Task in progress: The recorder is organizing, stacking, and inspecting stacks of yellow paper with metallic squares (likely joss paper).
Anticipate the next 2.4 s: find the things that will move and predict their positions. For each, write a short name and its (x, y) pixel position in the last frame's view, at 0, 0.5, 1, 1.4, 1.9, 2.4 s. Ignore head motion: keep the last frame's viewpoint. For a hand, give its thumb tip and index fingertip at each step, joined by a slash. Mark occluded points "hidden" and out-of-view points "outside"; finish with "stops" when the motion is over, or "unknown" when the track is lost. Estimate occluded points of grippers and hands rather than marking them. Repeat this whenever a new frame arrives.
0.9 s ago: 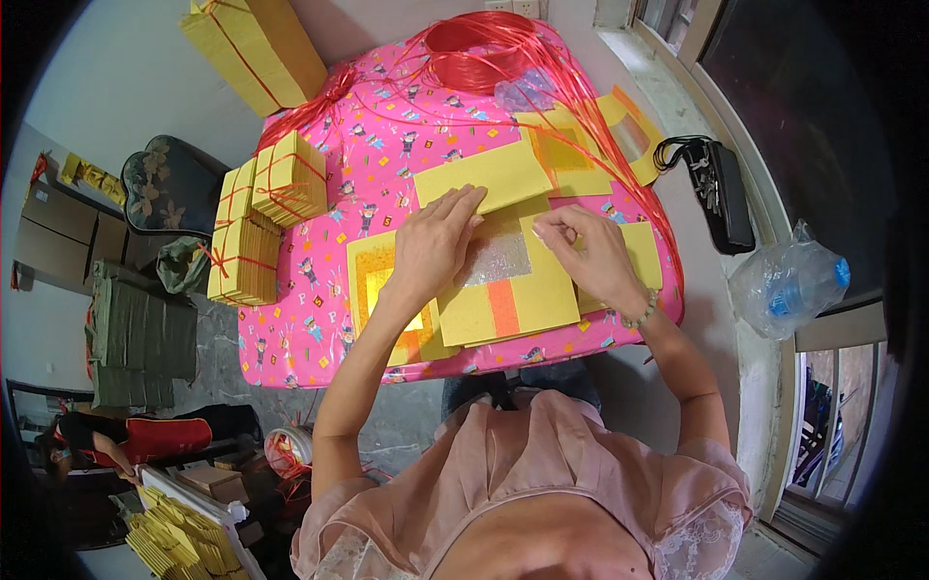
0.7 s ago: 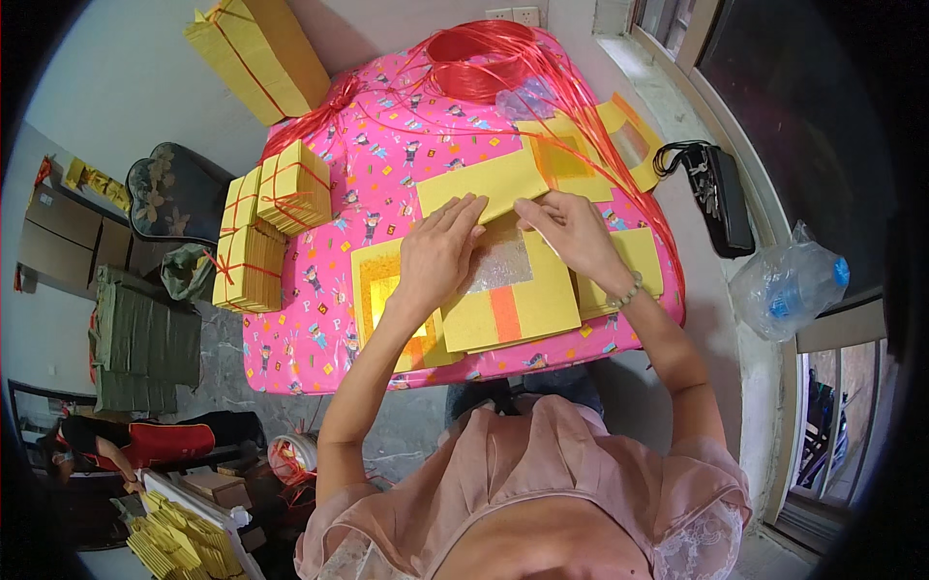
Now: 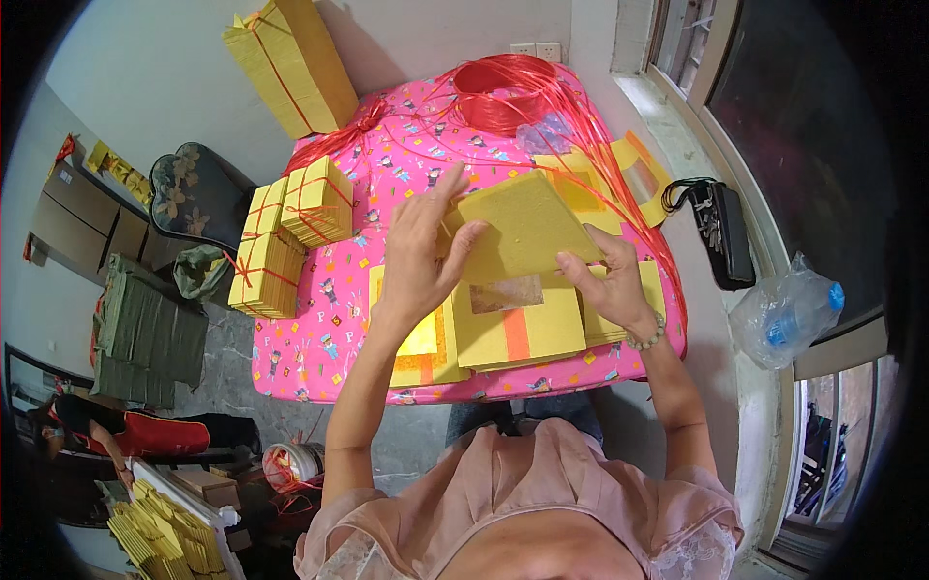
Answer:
folded yellow joss paper: (523, 228) (551, 236) (584, 248) (649, 265) (637, 286) (629, 286)
left hand: (474, 222)/(452, 164) (512, 227)/(511, 224) (568, 216)/(572, 219) (643, 236)/(636, 240) (643, 261)/(630, 263) (633, 267)/(615, 259)
right hand: (560, 256)/(557, 241) (573, 269)/(563, 246) (606, 270)/(594, 281) (642, 308)/(626, 315) (674, 298)/(656, 294) (674, 295)/(667, 297)

